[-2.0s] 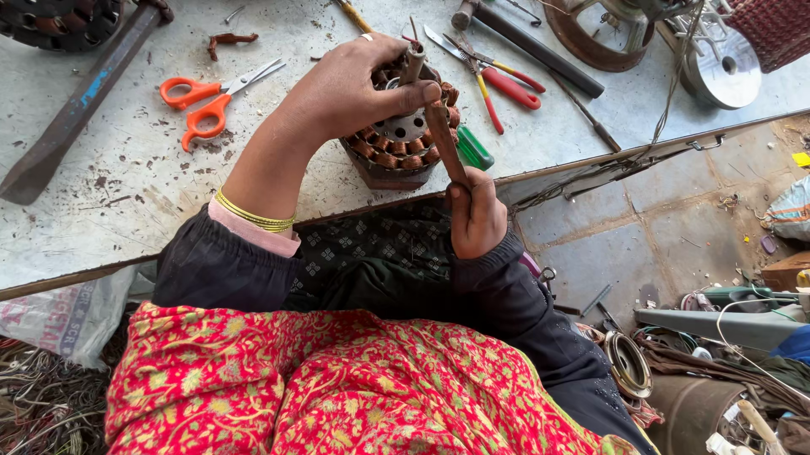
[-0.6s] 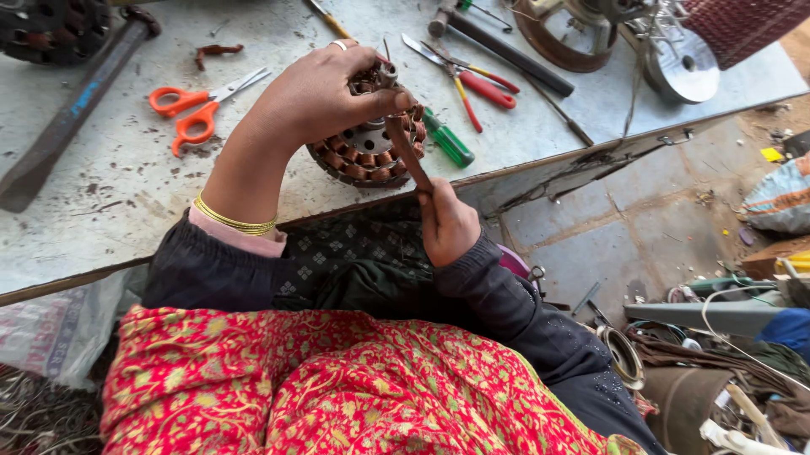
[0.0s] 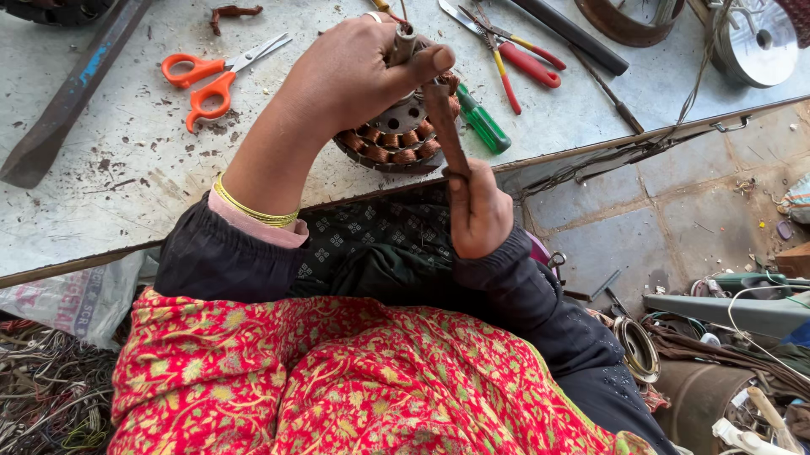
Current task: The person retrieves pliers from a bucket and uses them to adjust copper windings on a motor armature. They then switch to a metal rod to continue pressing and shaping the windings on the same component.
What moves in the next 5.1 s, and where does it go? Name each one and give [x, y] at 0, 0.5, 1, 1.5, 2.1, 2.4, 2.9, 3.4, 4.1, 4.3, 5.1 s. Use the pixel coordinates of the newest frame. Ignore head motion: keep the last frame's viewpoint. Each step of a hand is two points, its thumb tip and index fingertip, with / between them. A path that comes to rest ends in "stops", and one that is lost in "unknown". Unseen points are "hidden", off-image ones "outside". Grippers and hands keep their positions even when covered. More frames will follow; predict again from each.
flat rusty metal bar: [447, 131] [439, 130] [440, 131] [435, 147] [442, 147] [441, 139] [455, 157] [440, 154] [435, 146] [442, 159] [444, 174]
left hand: [451, 67]/[414, 71] [430, 65]/[405, 70] [425, 68]/[429, 43] [441, 98]/[411, 52] [454, 92]/[417, 56] [440, 88]/[415, 57] [437, 75]/[404, 61] [438, 93]/[414, 52] [431, 93]/[424, 48] [439, 99]/[419, 53] [435, 92]/[420, 45]
right hand: [458, 175]/[457, 160] [453, 174]/[454, 157] [453, 173]/[452, 156] [448, 193]/[448, 174] [447, 194]/[447, 179] [456, 192]/[458, 176] [466, 209]/[466, 194] [446, 197]/[446, 182] [446, 194]/[447, 178] [451, 205]/[451, 190] [451, 210]/[452, 195]

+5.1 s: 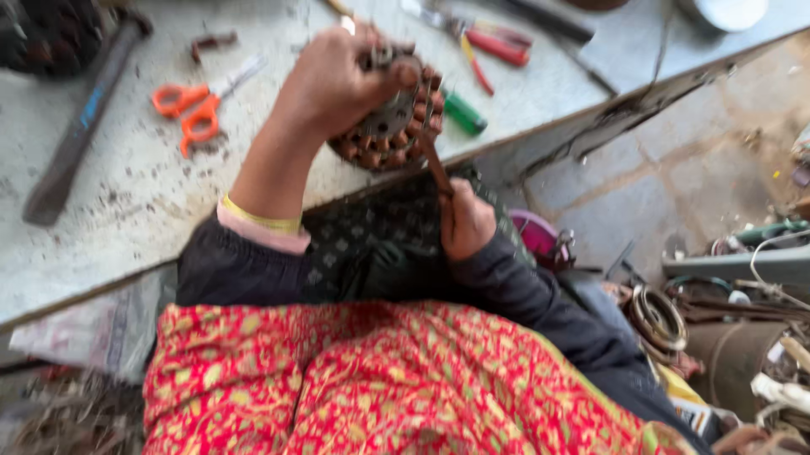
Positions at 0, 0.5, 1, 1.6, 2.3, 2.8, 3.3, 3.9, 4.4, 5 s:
flat rusty metal bar: [435, 164] [438, 171] [432, 168] [435, 190] [431, 157] [422, 160] [452, 171] [413, 151] [441, 178] [418, 168]
left hand: [415, 87]/[400, 50] [420, 93]/[393, 71] [417, 94]/[390, 62] [404, 90]/[398, 56] [413, 93]/[406, 59] [416, 102]/[402, 67] [412, 96]/[400, 55] [411, 114]/[400, 57] [406, 89]/[394, 56] [413, 116]/[401, 62]
right hand: [446, 197]/[445, 183] [447, 202]/[447, 192] [441, 196]/[441, 185] [447, 215]/[445, 205] [440, 193]/[439, 177] [440, 206]/[441, 191] [458, 207]/[455, 196] [433, 197]/[436, 181] [451, 217]/[452, 208] [439, 216]/[444, 201]

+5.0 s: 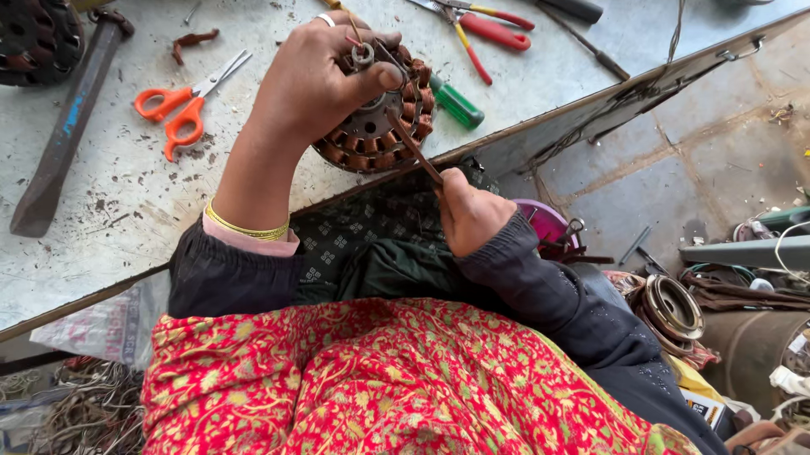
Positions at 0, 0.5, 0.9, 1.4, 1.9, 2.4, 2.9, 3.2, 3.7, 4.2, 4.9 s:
motor armature with copper windings: [372, 111] [373, 109] [369, 109] [346, 91] [359, 94] [357, 90] [350, 95] [354, 94] [353, 91] [359, 96] [373, 102]
flat rusty metal bar: [415, 149] [439, 187] [461, 127] [438, 123] [415, 133] [409, 133] [407, 130] [398, 128] [402, 141] [415, 161] [415, 173]
left hand: [400, 94]/[388, 36] [403, 74]/[388, 49] [381, 66]/[385, 48] [377, 45]/[369, 19] [384, 45]/[378, 15] [370, 36]/[370, 19] [358, 37]/[373, 17] [360, 42]/[361, 24] [369, 46]/[382, 22] [376, 56]/[395, 38] [383, 65]/[407, 40]
right hand: [439, 199]/[444, 182] [456, 220]/[456, 210] [455, 179]/[449, 165] [445, 177]/[436, 140] [443, 170]/[442, 148] [438, 180]/[440, 159] [429, 162]/[431, 142] [424, 164]/[430, 156] [417, 179]/[424, 169] [424, 186]/[415, 185] [434, 202]/[428, 186]

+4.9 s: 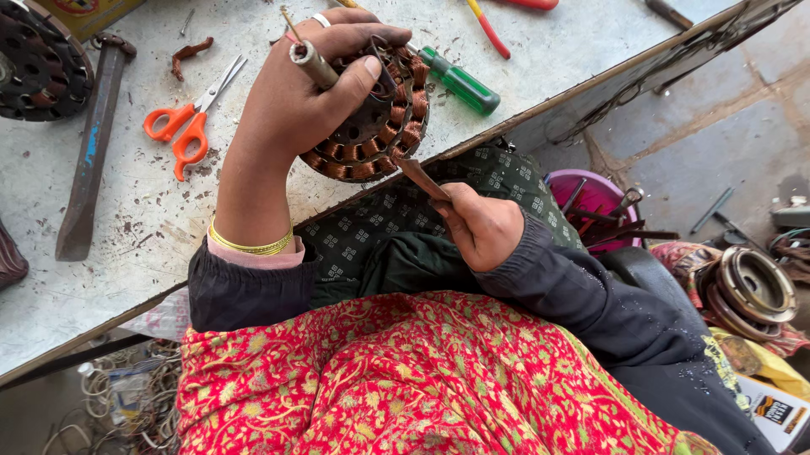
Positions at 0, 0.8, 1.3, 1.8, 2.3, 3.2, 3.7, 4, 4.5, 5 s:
motor armature with copper windings: [361, 111] [358, 106] [356, 104] [351, 101] [359, 106] [357, 105] [356, 106] [338, 97] [361, 90] [364, 91]
flat rusty metal bar: [421, 178] [429, 166] [428, 164] [420, 162] [422, 168] [421, 158] [440, 189] [458, 183] [449, 169] [427, 146]
left hand: [366, 71]/[392, 37] [366, 60]/[388, 25] [362, 54]/[386, 24] [356, 49]/[379, 19] [365, 60]/[388, 25] [366, 59]/[388, 25] [392, 64]/[339, 3] [363, 52]/[363, 10] [406, 78]/[352, 12] [401, 66]/[355, 40]
right hand: [445, 208]/[436, 192] [449, 195]/[440, 213] [440, 197]/[436, 195] [433, 190]/[427, 206] [446, 202]/[442, 183] [443, 193]/[448, 180] [458, 217]/[458, 204] [476, 212]/[471, 197] [464, 196]/[453, 178] [443, 181]/[439, 149]

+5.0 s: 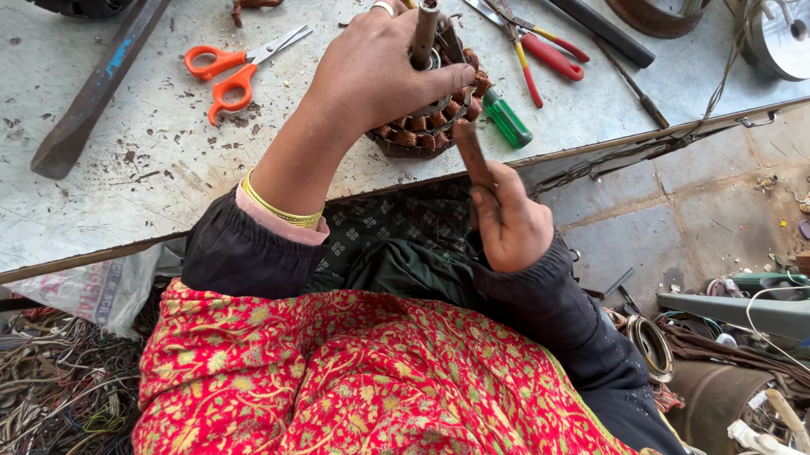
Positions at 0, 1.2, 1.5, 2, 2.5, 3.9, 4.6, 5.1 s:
motor armature with copper windings: [421, 91] [423, 91] [434, 99] [434, 100] stops
flat rusty metal bar: [473, 155] [464, 144] [459, 140] [465, 170] [485, 160] [472, 168] [454, 150] [460, 146]
left hand: [468, 78]/[424, 43] [467, 95]/[448, 28] [473, 82]/[463, 34] [446, 61]/[459, 40] [443, 61]/[464, 32] [456, 62]/[468, 34] stops
right hand: [479, 190]/[484, 160] [476, 184]/[473, 170] [470, 183]/[475, 164] [477, 212]/[476, 196] [496, 202]/[499, 179] [487, 210]/[482, 189] [468, 188]/[475, 178] [471, 187]/[481, 181]

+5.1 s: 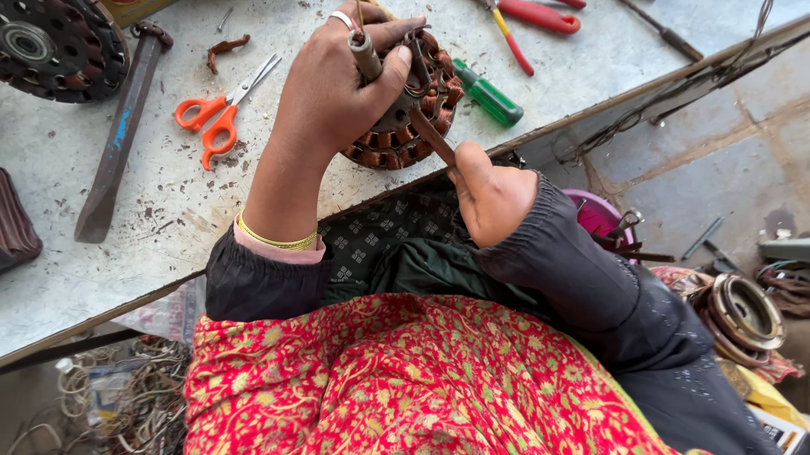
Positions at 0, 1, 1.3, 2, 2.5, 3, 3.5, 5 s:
motor armature with copper windings: [395, 101] [394, 92] [371, 92] [388, 95] [390, 96] [371, 98] [382, 87] [379, 101]
flat rusty metal bar: [433, 136] [454, 136] [502, 173] [433, 132] [433, 153] [436, 132] [428, 112] [412, 130]
left hand: [400, 58]/[412, 23] [398, 43]/[401, 17] [373, 45]/[383, 11] [389, 51]/[405, 18] [394, 52]/[402, 20] [388, 65]/[406, 29] [419, 72]/[387, 15] [395, 58]/[397, 17]
right hand: [454, 177]/[462, 168] [471, 190]/[474, 172] [509, 213]/[503, 209] [454, 171]/[454, 162] [457, 200]/[455, 183] [455, 168]/[465, 164] [445, 151]/[453, 140] [431, 170]/[438, 150]

